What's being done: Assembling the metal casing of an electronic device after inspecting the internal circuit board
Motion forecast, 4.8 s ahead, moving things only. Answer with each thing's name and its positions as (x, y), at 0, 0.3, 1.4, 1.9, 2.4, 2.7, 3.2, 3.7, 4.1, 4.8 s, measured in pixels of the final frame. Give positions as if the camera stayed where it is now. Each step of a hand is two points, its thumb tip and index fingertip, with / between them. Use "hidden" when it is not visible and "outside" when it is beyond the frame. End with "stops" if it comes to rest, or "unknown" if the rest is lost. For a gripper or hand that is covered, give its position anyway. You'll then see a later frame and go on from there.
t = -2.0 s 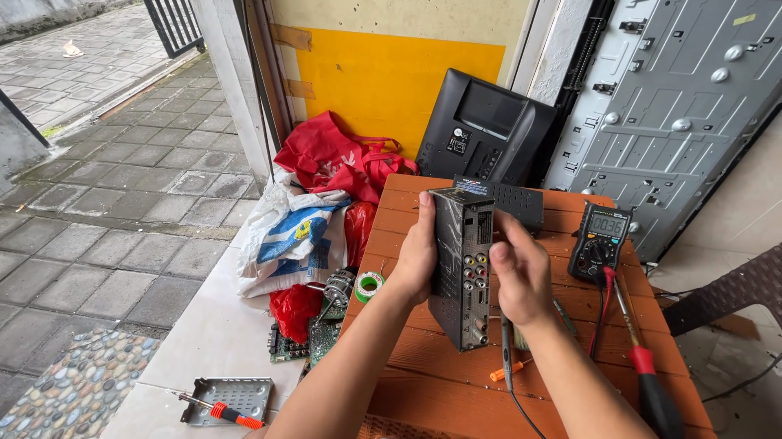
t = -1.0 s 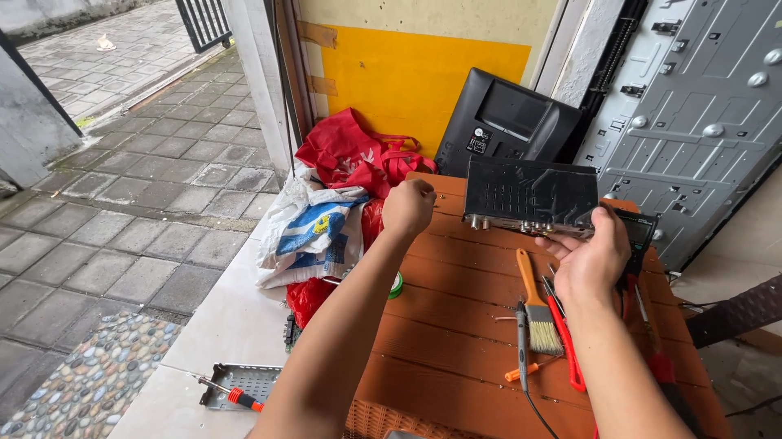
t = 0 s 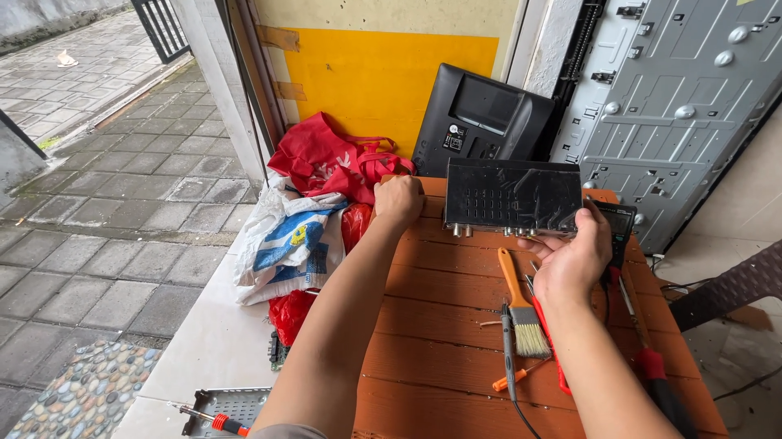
black metal set-top box with rear ports: (512, 196) (474, 227) (416, 256) (416, 256) (416, 256) (416, 256) (416, 256) (416, 256) (446, 258) (450, 251)
thin red-handled screwdriver: hidden hidden (566, 325) (524, 286) (528, 293) (529, 293) (529, 297) (536, 301) (549, 310) (542, 313)
tiny casing screw: hidden hidden hidden hidden hidden (500, 237) (499, 238) (507, 240) (514, 260) (507, 269)
left hand: (417, 196)/(418, 198) (349, 219)/(343, 212) (224, 432)/(217, 412) (426, 233)/(429, 233) (484, 220)/(489, 218) (489, 232)/(494, 231) (494, 235)/(500, 235) (480, 234)/(487, 225) (497, 284)/(474, 223) (488, 276)/(469, 221)
right hand: (587, 209)/(586, 202) (540, 214)/(540, 207) (567, 346)/(573, 332) (527, 301)/(521, 287) (534, 309)/(526, 303) (537, 308)/(531, 299) (535, 308)/(530, 301) (540, 312)/(536, 304) (559, 324)/(556, 323) (551, 323)/(551, 325)

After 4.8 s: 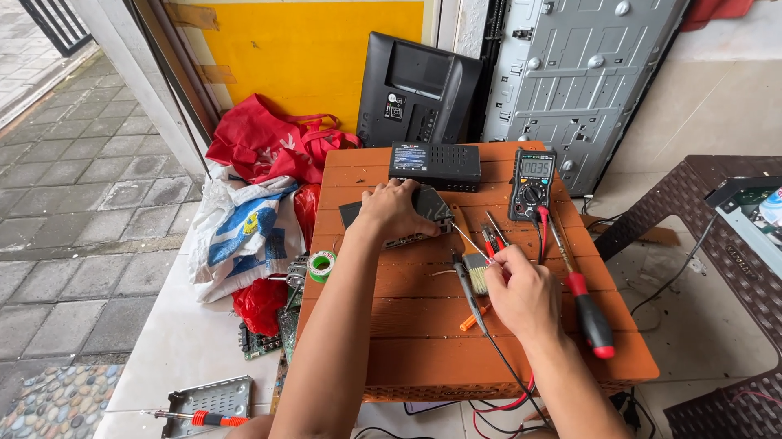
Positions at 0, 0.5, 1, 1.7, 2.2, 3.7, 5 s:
thin red-handled screwdriver: (487, 259) (486, 258) (493, 251) (491, 249) (492, 248) (489, 249) (507, 245)
left hand: (438, 235)/(415, 186) (439, 234)/(415, 187) (443, 233)/(415, 190) (445, 231)/(413, 191) (445, 231)/(413, 190) (445, 232)/(412, 191) (449, 210)/(402, 189)
right hand: (496, 266)/(496, 268) (493, 266)/(493, 267) (495, 256)/(496, 248) (493, 249)/(492, 248) (492, 251)/(506, 267) (498, 252)/(507, 260) (514, 245)/(516, 247)

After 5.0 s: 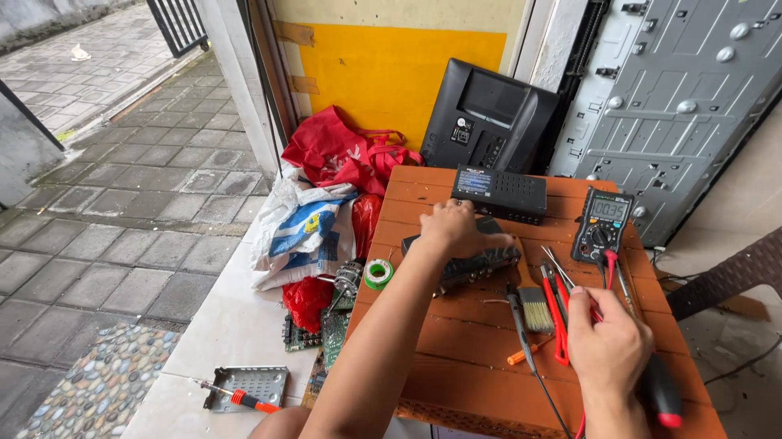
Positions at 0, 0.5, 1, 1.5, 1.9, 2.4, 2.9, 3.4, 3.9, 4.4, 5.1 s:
black metal set-top box with rear ports: (462, 254) (489, 255) (489, 255) (489, 255) (489, 255) (489, 255) (489, 255) (489, 255) (478, 254) (475, 231) (475, 232)
thin red-handled screwdriver: (574, 290) (567, 285) (571, 284) (551, 298) (550, 297) (552, 301) (551, 300) (553, 301) (561, 301) (517, 328) (512, 330)
tiny casing screw: hidden hidden hidden hidden (503, 247) (499, 252) (505, 254) (503, 246) (517, 249) (461, 293) (457, 297)
left hand: (513, 243)/(465, 215) (421, 193)/(419, 191) (432, 188)/(426, 191) (484, 235)/(496, 232) (492, 241)/(503, 247) (495, 242)/(498, 250) (500, 245)/(505, 248) (476, 220)/(483, 222) (486, 278)/(452, 218) (485, 249)/(436, 213) (493, 252)/(437, 224)
right hand: (583, 292)/(584, 295) (577, 294)/(579, 291) (571, 295)/(579, 285) (549, 310)/(556, 291) (550, 309)/(556, 293) (551, 307)/(556, 293) (552, 308)/(555, 295) (553, 309)/(557, 295) (566, 309)/(570, 297) (523, 333)/(522, 323) (518, 334)/(514, 323)

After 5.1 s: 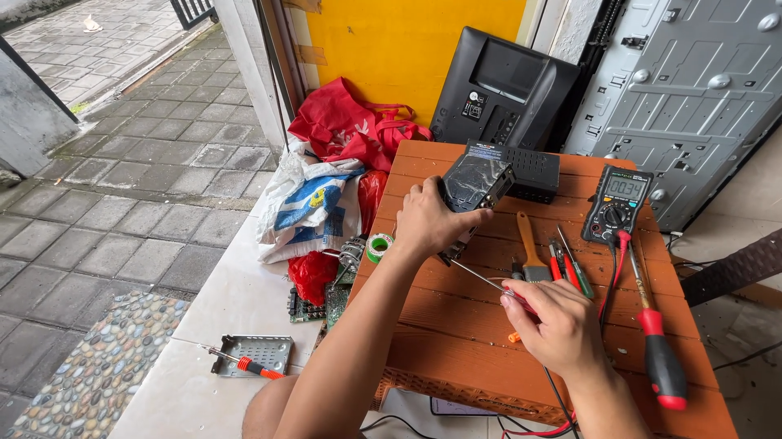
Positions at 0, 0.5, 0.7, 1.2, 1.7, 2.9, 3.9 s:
left hand: (491, 216)/(436, 189) (489, 216)/(434, 191) (491, 216)/(435, 189) (486, 211)/(430, 185) (486, 211)/(429, 184) (488, 209)/(428, 179) (491, 199)/(430, 166)
right hand: (511, 297)/(508, 285) (509, 298)/(506, 286) (509, 297)/(507, 284) (509, 295)/(509, 282) (509, 293)/(509, 282) (513, 288)/(517, 285) (521, 279)/(528, 288)

